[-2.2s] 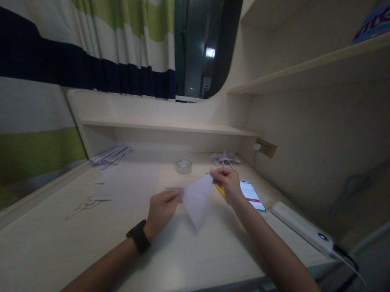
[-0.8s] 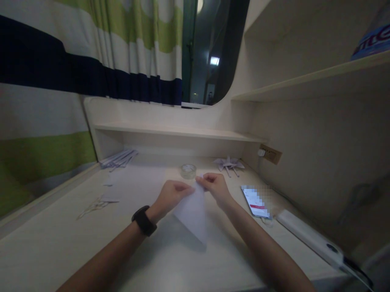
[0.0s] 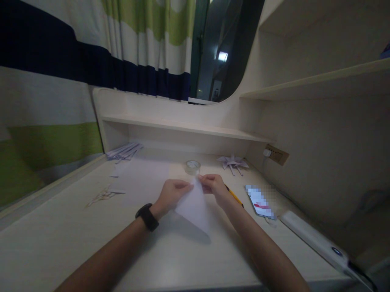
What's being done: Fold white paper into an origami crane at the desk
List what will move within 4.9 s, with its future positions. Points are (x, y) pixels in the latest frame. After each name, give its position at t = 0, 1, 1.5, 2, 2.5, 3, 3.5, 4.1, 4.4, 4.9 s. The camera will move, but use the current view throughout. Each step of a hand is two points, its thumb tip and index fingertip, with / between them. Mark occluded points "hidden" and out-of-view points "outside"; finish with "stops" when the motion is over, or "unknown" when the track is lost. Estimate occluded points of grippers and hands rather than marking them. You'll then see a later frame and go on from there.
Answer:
white square sheet of paper: (193, 208) (187, 196) (184, 195) (182, 195) (179, 192) (179, 191) (177, 191) (175, 189) (174, 184) (195, 171)
left hand: (194, 186)/(194, 190) (186, 180)/(185, 183) (183, 177)/(182, 181) (182, 177)/(180, 181) (178, 176)/(176, 180) (177, 176)/(175, 180) (175, 176)/(173, 180) (174, 175)/(171, 179) unknown
right hand: (198, 176)/(199, 184) (191, 191)/(195, 195) (190, 194)/(196, 201) (189, 202)/(195, 207) (187, 213)/(193, 214) (191, 211)/(194, 214) (192, 215)/(193, 216) (194, 215)/(194, 215) (194, 194)/(191, 188) (200, 179)/(199, 183)

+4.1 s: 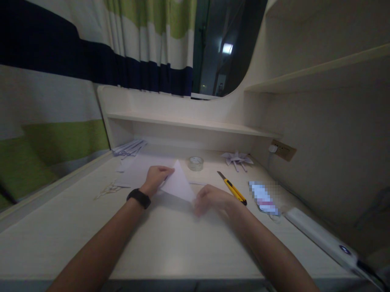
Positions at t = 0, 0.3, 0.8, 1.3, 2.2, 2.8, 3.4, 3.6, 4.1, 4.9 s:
white square sheet of paper: (178, 184) (177, 179) (197, 166) (196, 190) (192, 205) (193, 205) (194, 209) (195, 210) (195, 209) (193, 200)
right hand: (196, 209)/(196, 209) (197, 189)/(193, 183) (202, 174)/(202, 179) (206, 173)/(204, 177) (204, 174)/(205, 180) (206, 174)/(208, 178) (207, 175)/(211, 179) (207, 173)/(211, 179) (206, 172)/(208, 181) (200, 176)/(201, 184)

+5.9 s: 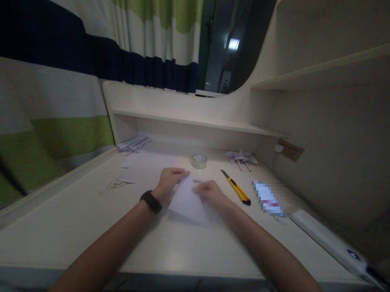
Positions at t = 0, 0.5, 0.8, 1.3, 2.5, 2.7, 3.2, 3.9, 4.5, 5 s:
white square sheet of paper: (188, 203) (188, 206) (188, 206) (186, 199) (180, 182) (180, 182) (178, 181) (187, 188) (191, 216) (192, 221)
left hand: (193, 172)/(187, 179) (196, 178)/(192, 182) (192, 173)/(191, 176) (195, 183)/(190, 184) (184, 173)/(181, 173) (183, 173)/(180, 173) (181, 172)/(178, 173) (193, 178)/(192, 180) (190, 200)/(188, 205) (191, 204)/(189, 209)
right hand: (193, 190)/(196, 197) (194, 188)/(194, 189) (194, 189)/(193, 189) (194, 189)/(195, 191) (198, 194)/(196, 192) (197, 195)/(197, 194) (198, 197)/(196, 196) (197, 186)/(198, 189) (199, 203)/(198, 206) (199, 207)/(199, 210)

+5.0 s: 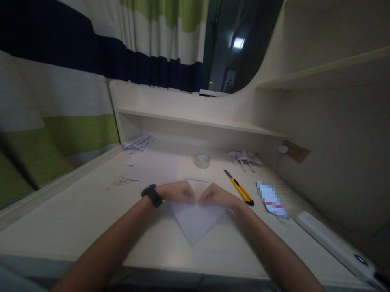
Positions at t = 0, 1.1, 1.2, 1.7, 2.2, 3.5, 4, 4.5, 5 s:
white square sheet of paper: (195, 219) (193, 220) (196, 220) (210, 210) (203, 211) (204, 184) (200, 173) (197, 172) (197, 170)
left hand: (194, 203)/(192, 208) (192, 204)/(191, 208) (191, 203)/(189, 207) (182, 193)/(181, 200) (196, 186)/(191, 192) (205, 200)/(207, 174) (203, 187)/(199, 169) unknown
right hand: (202, 206)/(202, 209) (201, 206)/(201, 209) (203, 204)/(203, 207) (216, 198)/(217, 199) (211, 200)/(211, 202) (205, 178)/(207, 183) (205, 176)/(205, 181) (207, 178)/(207, 178) (212, 179)/(210, 173)

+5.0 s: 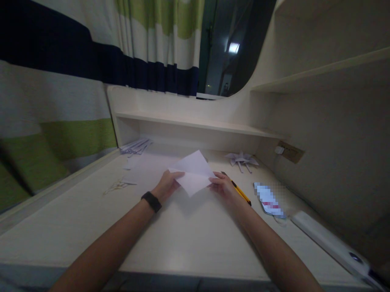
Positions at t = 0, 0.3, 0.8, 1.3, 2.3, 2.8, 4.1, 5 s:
white square sheet of paper: (194, 173) (194, 176) (195, 184) (194, 195) (189, 189) (186, 182) (198, 180) (190, 177)
left hand: (185, 174)/(187, 171) (186, 176)/(189, 173) (194, 180)/(196, 179) (195, 178)/(199, 179) (180, 168)/(180, 170) (175, 165)/(176, 167) (192, 182)/(196, 179) (187, 176)/(188, 176)
right hand: (209, 181)/(207, 175) (210, 183)/(206, 176) (205, 185)/(205, 187) (198, 187)/(201, 190) (203, 187)/(206, 191) (213, 182)/(212, 178) (206, 178)/(206, 179) (228, 184)/(233, 183)

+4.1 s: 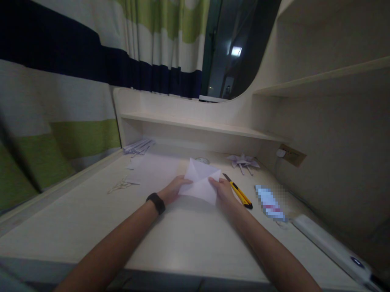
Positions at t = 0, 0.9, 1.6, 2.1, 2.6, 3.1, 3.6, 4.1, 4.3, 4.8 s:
white square sheet of paper: (200, 181) (192, 178) (191, 182) (191, 181) (199, 184) (192, 176) (190, 175) stops
yellow utility knife: (239, 193) (236, 189) (239, 193) (239, 193) (239, 193) (233, 186) (234, 184) (210, 196) stops
left hand: (194, 183)/(199, 180) (190, 177)/(190, 177) (195, 180)/(192, 175) (195, 180)/(193, 175) (197, 183)/(198, 179) (189, 177)/(188, 175) stops
right hand: (208, 179)/(208, 180) (230, 186)/(235, 185) (205, 188)/(204, 170) (199, 190)/(197, 177) (209, 178)/(207, 177) (228, 187)/(233, 186) (230, 177)/(231, 176) (206, 194)/(196, 178) (206, 195)/(197, 181) (206, 195)/(197, 181)

